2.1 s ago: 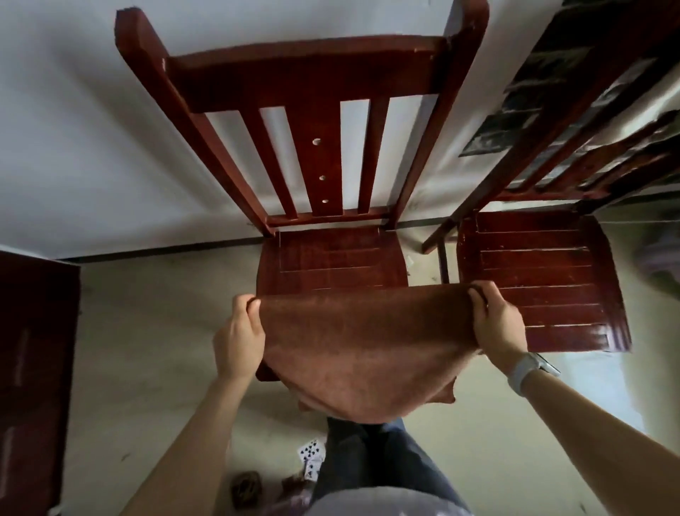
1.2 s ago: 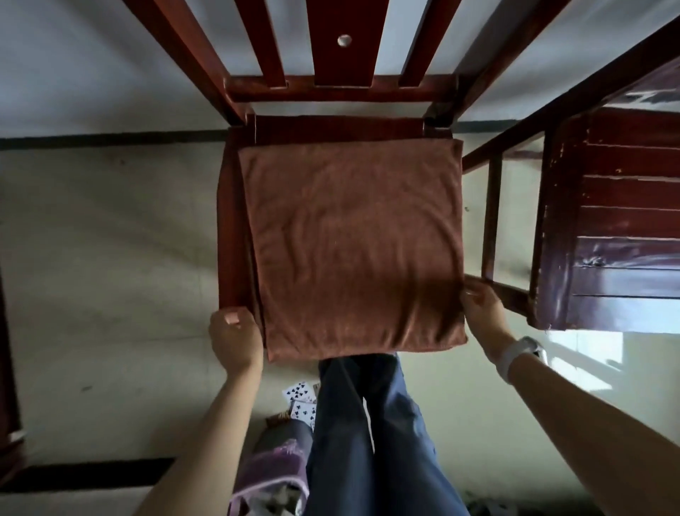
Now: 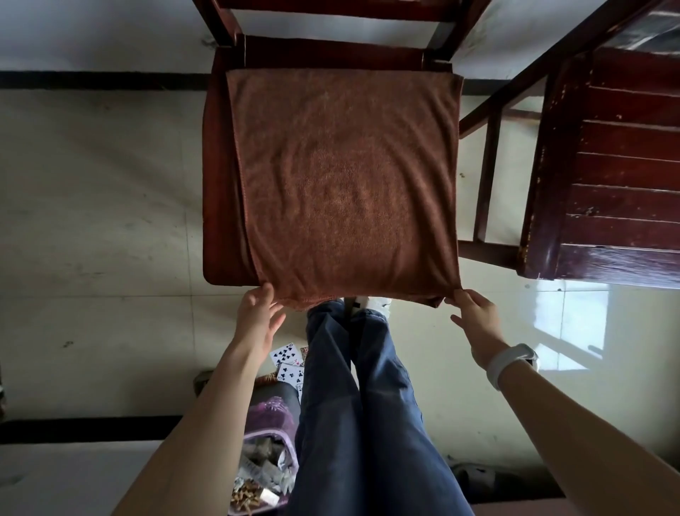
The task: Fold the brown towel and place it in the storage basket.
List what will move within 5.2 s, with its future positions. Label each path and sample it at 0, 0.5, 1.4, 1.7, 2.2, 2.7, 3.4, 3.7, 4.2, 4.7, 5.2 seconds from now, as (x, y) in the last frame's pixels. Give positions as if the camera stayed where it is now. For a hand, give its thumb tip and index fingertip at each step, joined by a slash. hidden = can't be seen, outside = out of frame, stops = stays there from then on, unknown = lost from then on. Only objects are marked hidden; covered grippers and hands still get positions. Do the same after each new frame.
brown towel: (348, 186) (347, 191) (349, 205) (348, 214) (355, 180) (405, 66) outside outside outside outside (460, 145)
left hand: (268, 282)/(273, 285) (268, 278)/(269, 268) (245, 313)/(242, 314) (237, 321)/(236, 320) (146, 226)/(149, 235) unknown
right hand: (455, 293)/(443, 299) (438, 289)/(428, 294) (463, 308)/(465, 305) (462, 328)/(458, 325) (550, 249)/(554, 244) unknown

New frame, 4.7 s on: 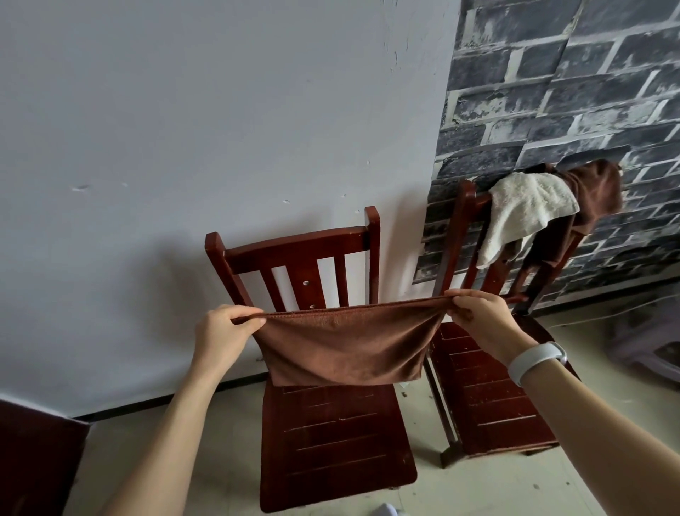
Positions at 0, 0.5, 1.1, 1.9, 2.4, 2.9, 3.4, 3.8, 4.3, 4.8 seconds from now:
brown towel: (348, 345) (347, 390) (347, 401) (350, 406) (367, 412) (381, 398) (370, 395) (369, 400) (364, 403) (344, 380)
left hand: (260, 315)/(263, 308) (272, 380)/(274, 370) (273, 405)/(274, 397) (273, 410)/(274, 403) (361, 369)/(361, 365) (372, 356)/(375, 349) (356, 351)/(363, 340) (360, 356)/(370, 345) (360, 360)/(369, 350) (289, 381)/(286, 365)
right hand: (454, 300)/(444, 294) (454, 356)/(443, 351) (447, 357)/(434, 354) (440, 356)/(431, 353) (383, 352)/(374, 352) (387, 353)/(376, 345) (388, 350)/(376, 342) (381, 347)/(376, 342) (376, 348)/(367, 347) (449, 312)/(443, 307)

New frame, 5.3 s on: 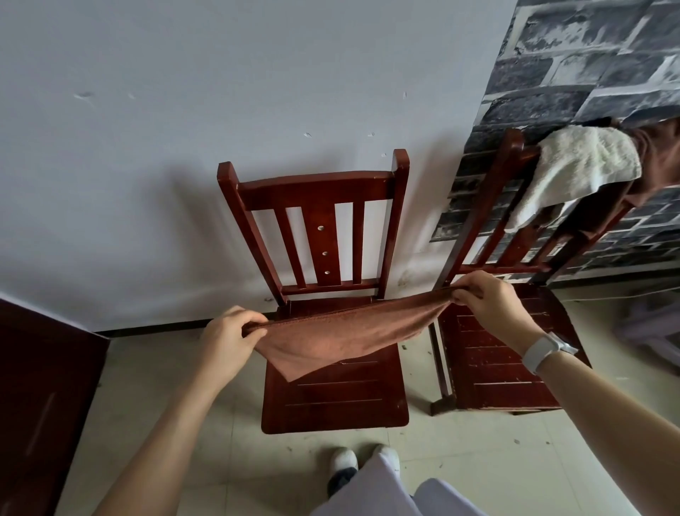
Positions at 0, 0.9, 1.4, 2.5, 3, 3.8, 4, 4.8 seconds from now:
brown towel: (345, 333) (351, 328) (334, 317) (333, 343) (335, 356) (340, 370) stops
left hand: (262, 331)/(264, 321) (259, 307)/(254, 304) (248, 314)/(241, 313) (277, 304)/(273, 302) (275, 369)/(274, 365) (277, 412)/(278, 409) (282, 415)/(279, 410) (310, 406)/(310, 407)
right hand: (456, 293)/(452, 287) (456, 276)/(451, 274) (444, 293)/(439, 292) (392, 291)/(392, 289) (400, 362)/(398, 357) (411, 400)/(405, 394) (408, 400)/(402, 392) (360, 403)/(355, 400)

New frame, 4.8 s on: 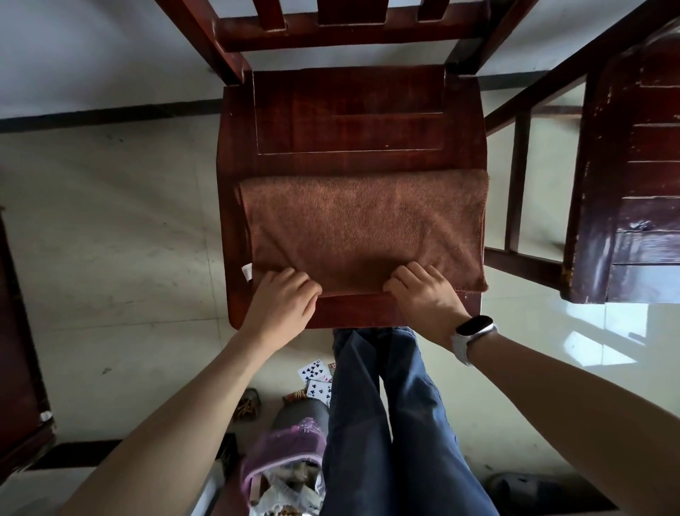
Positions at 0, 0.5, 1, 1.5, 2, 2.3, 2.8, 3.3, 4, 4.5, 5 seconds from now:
brown towel: (363, 231) (358, 235) (363, 234) (369, 232) (367, 232) (364, 233) (302, 248) (283, 240) (287, 243) (295, 243) (292, 240)
left hand: (311, 296)/(312, 298) (332, 210)/(329, 174) (312, 221)/(279, 183) (366, 245)/(345, 195) (379, 275)/(361, 223) (370, 272)/(353, 226) (247, 261)/(262, 257) (256, 265)/(236, 254) (258, 286)/(245, 289) (247, 270)/(245, 273) (274, 249)/(261, 215)
right hand: (401, 293)/(393, 290) (376, 215)/(366, 181) (427, 217)/(432, 179) (480, 186)/(484, 161) (468, 193)/(471, 174) (464, 207)/(473, 211) (250, 216)/(260, 220) (256, 182)/(255, 161) (248, 183)/(258, 169) (237, 183)/(246, 171) (317, 216)/(299, 184)

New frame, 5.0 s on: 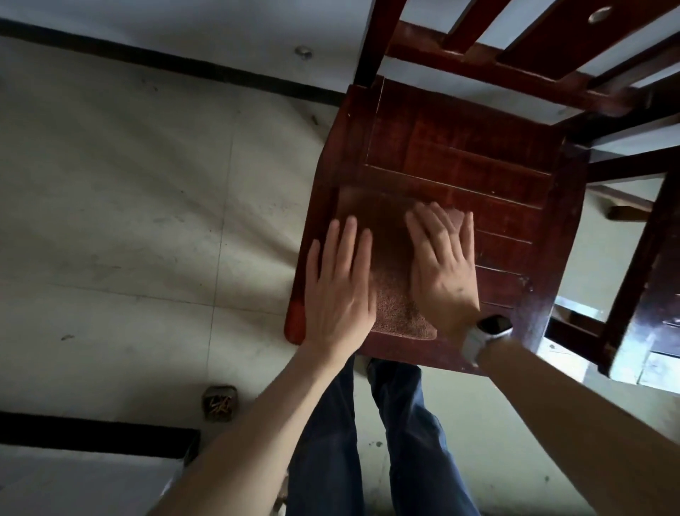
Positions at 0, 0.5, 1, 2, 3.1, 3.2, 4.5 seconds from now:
brown towel: (391, 266) (400, 265) (431, 261) (435, 261) outside outside outside
left hand: (369, 271)/(363, 231) (377, 253)/(374, 209) (380, 237)/(364, 221) (416, 190)/(399, 169) outside outside outside
right hand: (424, 248)/(413, 211) (431, 265)/(452, 229) (505, 253)/(517, 242) (490, 269)/(500, 245) outside outside outside

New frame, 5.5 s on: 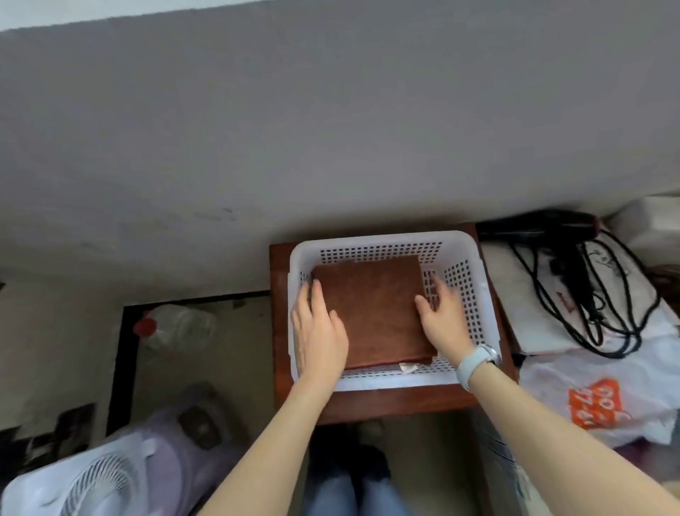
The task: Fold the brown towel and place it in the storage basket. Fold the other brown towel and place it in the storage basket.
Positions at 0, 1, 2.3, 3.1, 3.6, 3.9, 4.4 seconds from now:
right hand: (417, 296)/(429, 275) (375, 306)/(366, 288) unknown

